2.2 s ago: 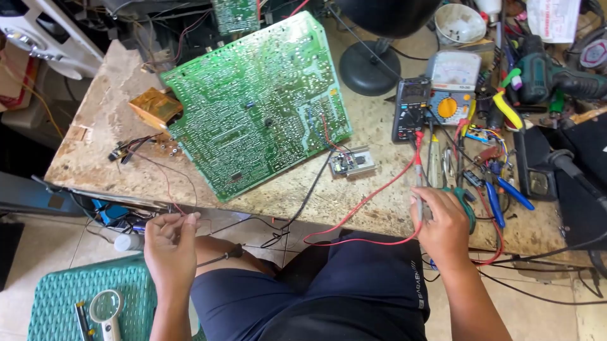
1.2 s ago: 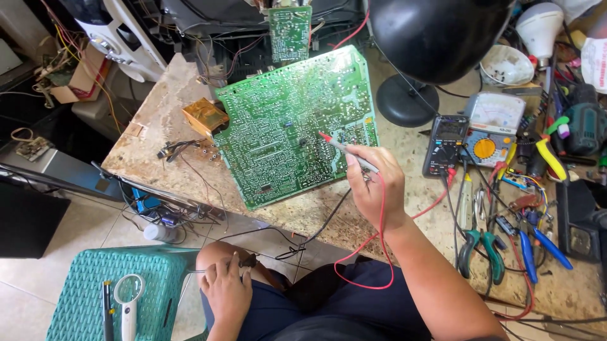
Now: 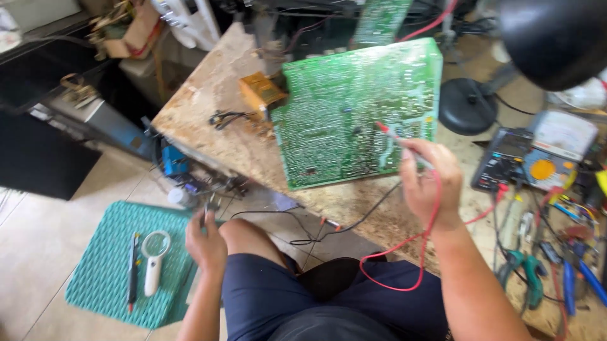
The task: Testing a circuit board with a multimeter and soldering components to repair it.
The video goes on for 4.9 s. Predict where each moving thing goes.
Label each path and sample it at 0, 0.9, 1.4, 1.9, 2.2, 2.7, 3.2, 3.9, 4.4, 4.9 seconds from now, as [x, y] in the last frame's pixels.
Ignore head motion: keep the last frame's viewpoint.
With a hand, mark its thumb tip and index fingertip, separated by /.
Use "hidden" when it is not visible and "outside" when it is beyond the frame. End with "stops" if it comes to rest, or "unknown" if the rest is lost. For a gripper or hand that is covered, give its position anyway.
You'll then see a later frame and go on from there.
red multimeter probe: [403, 144] [400, 146] [402, 148] [404, 149] [404, 148] [400, 144] [404, 148] [485, 244] [469, 254] [473, 245]
black power plug with cord: [210, 205] [196, 179] [193, 175] [194, 171] [195, 174] [280, 276] [279, 261] [278, 256] stops
thin red wire: [248, 155] [248, 155] [248, 155] [248, 155] [248, 155] [248, 155] [244, 150] [238, 142] [219, 136] [224, 120]
left hand: [210, 214]/[204, 212] [202, 178]/[196, 175] [198, 170]/[195, 171] [199, 170]/[196, 171] [201, 171]/[198, 168] [280, 283]/[277, 273] [272, 264]/[266, 258] [239, 178]/[253, 162] [241, 134]/[241, 125] [252, 119]/[251, 115]
right hand: [407, 152]/[402, 144] [402, 149]/[397, 144] [400, 152]/[392, 145] [401, 155]/[395, 146] [403, 152]/[394, 146] [405, 151]/[396, 143] [407, 151]/[399, 145] [481, 259]/[482, 246] [476, 257]/[476, 240] [321, 177]/[313, 163]

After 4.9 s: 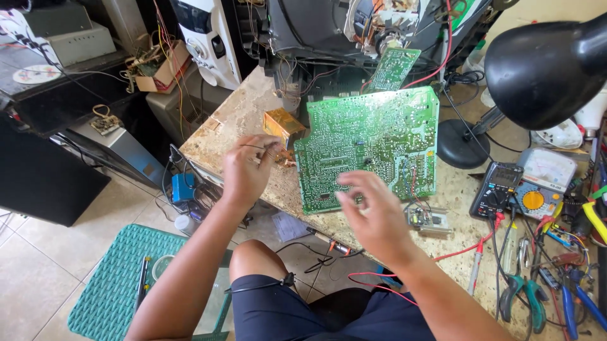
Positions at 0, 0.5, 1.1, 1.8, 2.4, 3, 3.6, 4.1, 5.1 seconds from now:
thin red wire: [256, 146] [281, 151] [327, 162] [359, 179] [373, 183] [343, 140] [270, 18] [129, 74] [81, 104]
small orange box: [284, 127] [284, 127] [284, 127] [284, 127] [284, 127] [284, 127] [284, 127] [266, 114] [278, 144]
left hand: [279, 146]/[279, 142] [280, 160]/[282, 158] [321, 166]/[319, 161] [361, 176]/[361, 174] [374, 179]/[375, 174] [344, 147]/[341, 143] outside/[251, 10] outside/[160, 33] outside
right hand: [342, 195]/[335, 183] [284, 152]/[284, 156] [340, 156]/[332, 158] [362, 179]/[357, 183] [373, 174]/[370, 186] [351, 132]/[350, 146] [260, 113]/[280, 71] [250, 68]/[249, 72] [263, 141]/[273, 137]

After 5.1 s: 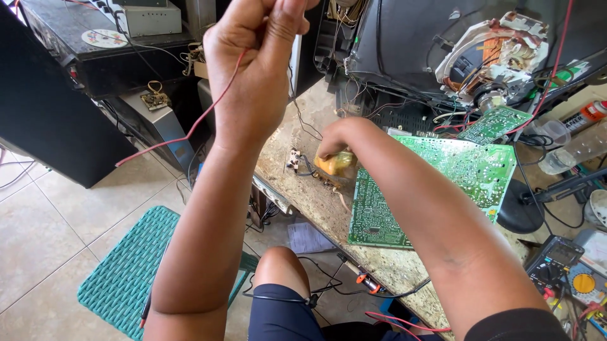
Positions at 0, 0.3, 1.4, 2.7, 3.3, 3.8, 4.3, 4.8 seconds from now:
black power plug with cord: [312, 300] [312, 300] [312, 300] [312, 300] [312, 300] [312, 300] [312, 300] [179, 276]
thin red wire: [216, 99] [230, 138] [405, 155] [401, 256] hidden hidden hidden [337, 196]
small orange box: [335, 163] [329, 153] [335, 145] stops
left hand: outside/[305, 8] [319, 70]/[330, 65] [491, 186]/[488, 184] [422, 262]/[424, 257] [326, 251]/[341, 243] [325, 274]/[331, 262] [283, 304]/[281, 291] [183, 265]/[187, 263]
right hand: [324, 158]/[332, 155] [333, 163]/[320, 126] [488, 195]/[493, 191] [414, 307]/[415, 302] [391, 280]/[382, 276] [346, 292]/[346, 282] outside/[354, 340] outside/[356, 337]

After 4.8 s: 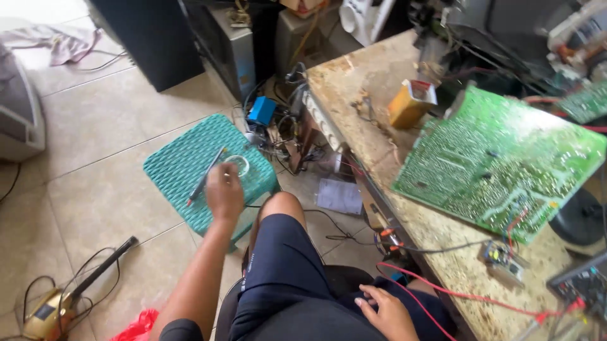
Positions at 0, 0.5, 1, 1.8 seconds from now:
black power plug with cord: [228, 174] [180, 145] stops
left hand: [232, 169]/[235, 169] [199, 153]/[184, 154] [205, 156]/[180, 157] [231, 275]/[213, 246]

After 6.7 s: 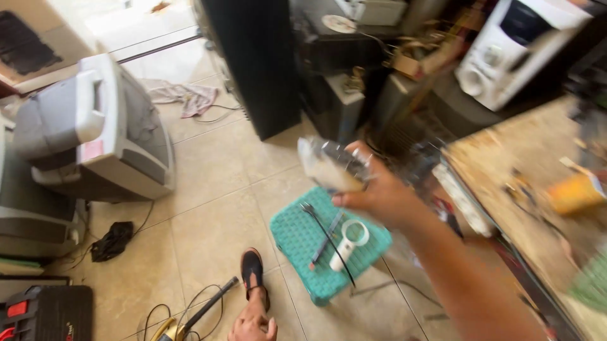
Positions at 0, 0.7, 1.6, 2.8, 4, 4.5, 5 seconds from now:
black tape roll in clear wrapper: [343, 157] outside outside outside hidden hidden outside
cream masking tape roll: [334, 176] outside outside hidden hidden hidden hidden
clear plastic bag: [315, 156] outside outside hidden hidden hidden hidden
left hand: [276, 323]/[271, 326] outside outside unknown
right hand: [333, 206]/[339, 162] outside outside outside unknown

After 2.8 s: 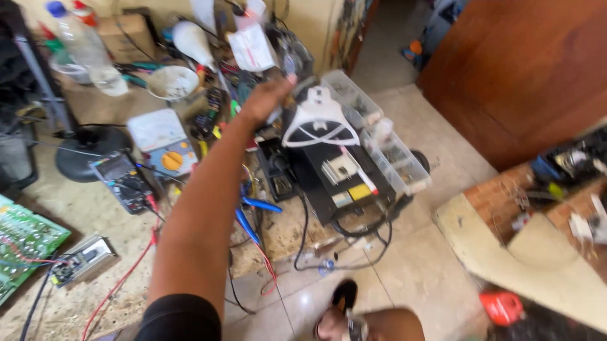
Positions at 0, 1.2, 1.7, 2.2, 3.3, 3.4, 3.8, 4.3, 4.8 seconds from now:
black tape roll in clear wrapper: [357, 330] hidden hidden [396, 287] [367, 309] [341, 312] [288, 332] outside outside
right hand: [358, 340]/[370, 329] outside/[564, 329] outside outside [380, 320]/[375, 299] [358, 323]/[353, 298] outside/[299, 327] outside outside

